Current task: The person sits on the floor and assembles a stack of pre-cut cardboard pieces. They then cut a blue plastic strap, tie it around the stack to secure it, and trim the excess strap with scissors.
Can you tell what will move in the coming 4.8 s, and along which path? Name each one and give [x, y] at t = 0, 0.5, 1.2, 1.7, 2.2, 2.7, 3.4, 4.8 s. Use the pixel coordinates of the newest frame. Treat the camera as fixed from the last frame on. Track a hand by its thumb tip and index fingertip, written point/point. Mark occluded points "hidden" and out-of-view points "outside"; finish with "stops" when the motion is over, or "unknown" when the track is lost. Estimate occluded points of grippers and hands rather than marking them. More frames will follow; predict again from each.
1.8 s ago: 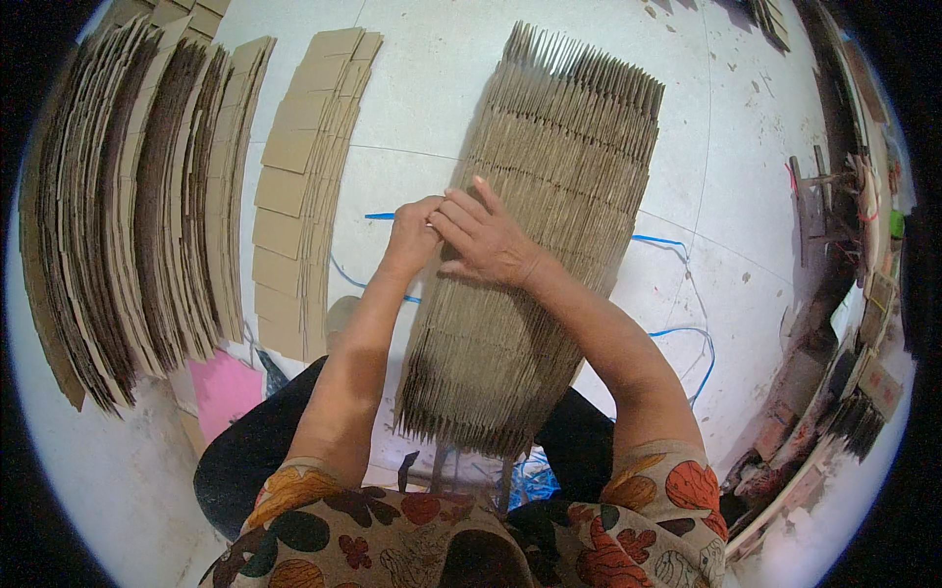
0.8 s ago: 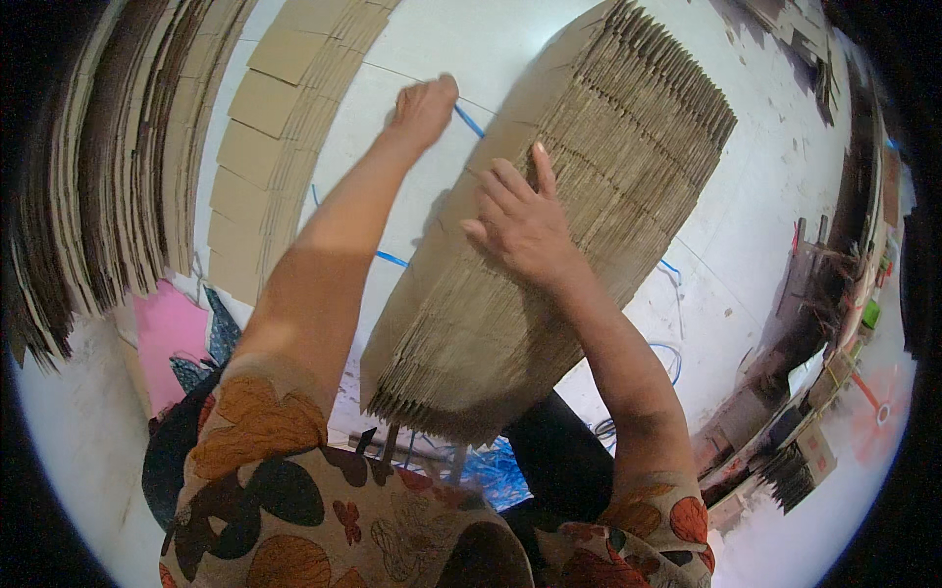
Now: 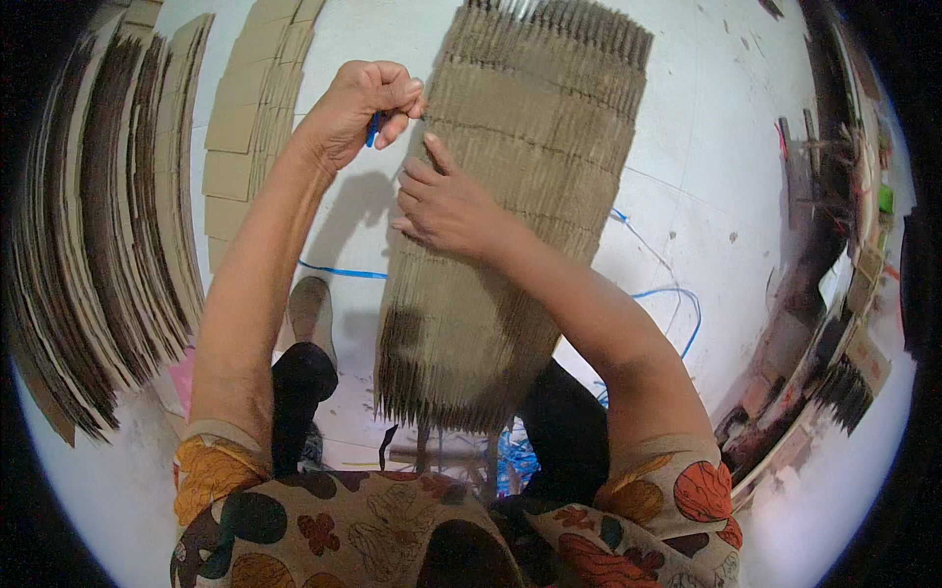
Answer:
blue and white plastic strap: [377, 126] [552, 167] [608, 206] [482, 127] [490, 125] [486, 123] [544, 149] [580, 160]
left hand: [425, 85]/[416, 105] [551, 151]/[562, 144] [608, 196]/[620, 185] [615, 158]/[623, 158] [609, 149]/[620, 155] [614, 153]/[621, 157] [612, 184]/[616, 176] [542, 130]/[532, 124]
right hand: [399, 227]/[417, 205] [416, 250]/[406, 207] [396, 257]/[398, 228] [616, 245]/[622, 239] [598, 198]/[598, 202] [615, 152]/[616, 156] [718, 187]/[698, 178] [602, 181]/[600, 195]

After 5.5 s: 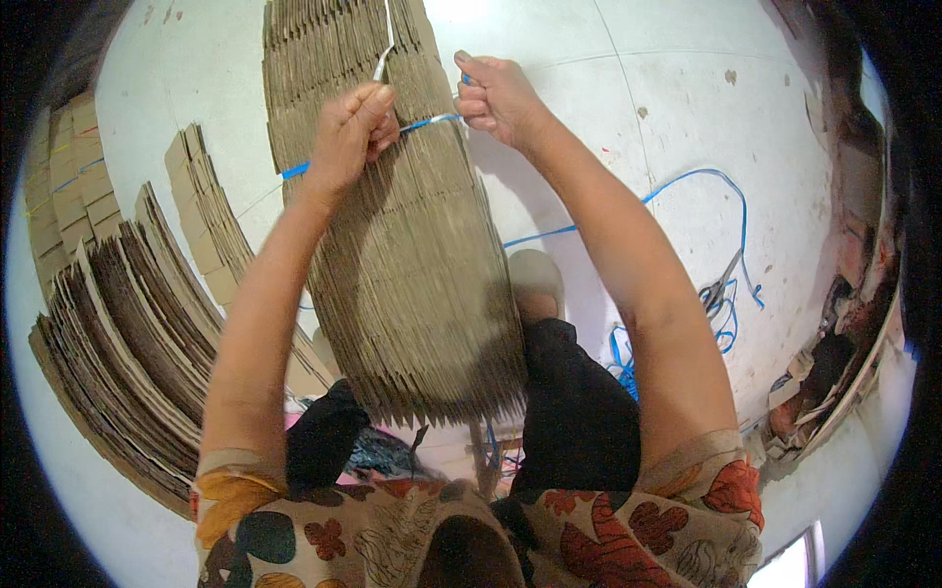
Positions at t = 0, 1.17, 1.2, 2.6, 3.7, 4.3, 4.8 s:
blue and white plastic strap: [418, 125] [410, 128] [411, 126] [317, 159] [307, 164] [360, 135] [360, 135]
blue plastic strap: [542, 235] [542, 235] [542, 235] [542, 235] [542, 235] [320, 305] [369, 288]
left hand: [389, 85]/[378, 118] [383, 89]/[379, 124] [381, 87]/[378, 123] [436, 115]/[436, 96] [425, 108]/[419, 92] [309, 308]/[319, 318] [327, 285]/[331, 292]
right hand: [462, 53]/[478, 76] [474, 72]/[483, 109] [471, 71]/[483, 107] [464, 112]/[458, 110] [476, 91]/[491, 116] [424, 278]/[398, 238] [384, 362]/[364, 344]

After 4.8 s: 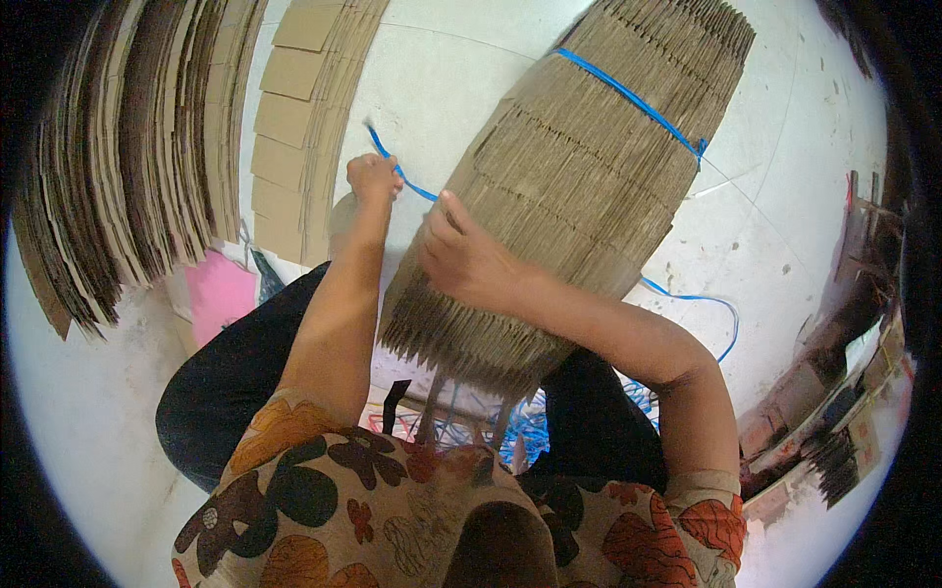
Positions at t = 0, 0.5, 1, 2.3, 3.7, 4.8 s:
blue plastic strap: [418, 190] [452, 144] [485, 302] [540, 160] [465, 134] [642, 139]
left hand: [396, 157]/[393, 166] [423, 124]/[428, 121] [564, 319]/[563, 299] [446, 130]/[413, 81] [617, 209]/[634, 213] [654, 198]/[661, 188]
right hand: [442, 278]/[437, 247] [457, 280]/[451, 262] [590, 303]/[615, 265] [647, 209]/[639, 199] [622, 225]/[622, 229] [735, 246]/[728, 241]

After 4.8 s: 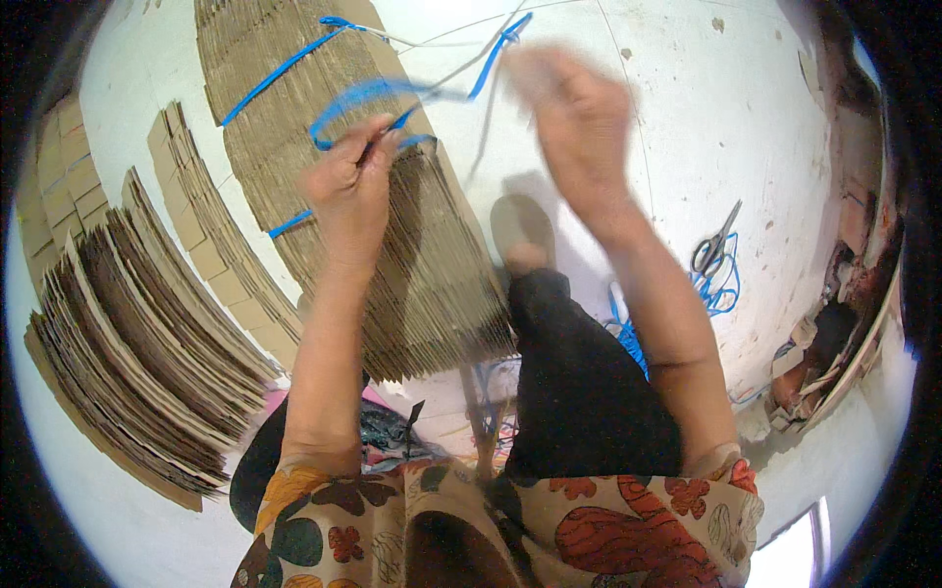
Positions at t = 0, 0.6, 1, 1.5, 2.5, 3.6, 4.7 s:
blue plastic strap: [361, 100] [413, 148] [387, 165] [410, 157] [400, 165] [381, 175] [405, 152]
left hand: [393, 138]/[389, 123] [409, 154]/[411, 157] [340, 180]/[341, 178] [374, 132]/[370, 166] [363, 141]/[362, 172] [431, 132]/[453, 89] [390, 149]/[399, 141]
right hand: [497, 81]/[493, 83] [426, 171]/[411, 165] [462, 139]/[470, 146] [433, 90]/[451, 111] [441, 124]/[444, 154] [433, 138]/[423, 128] [414, 153]/[416, 139]

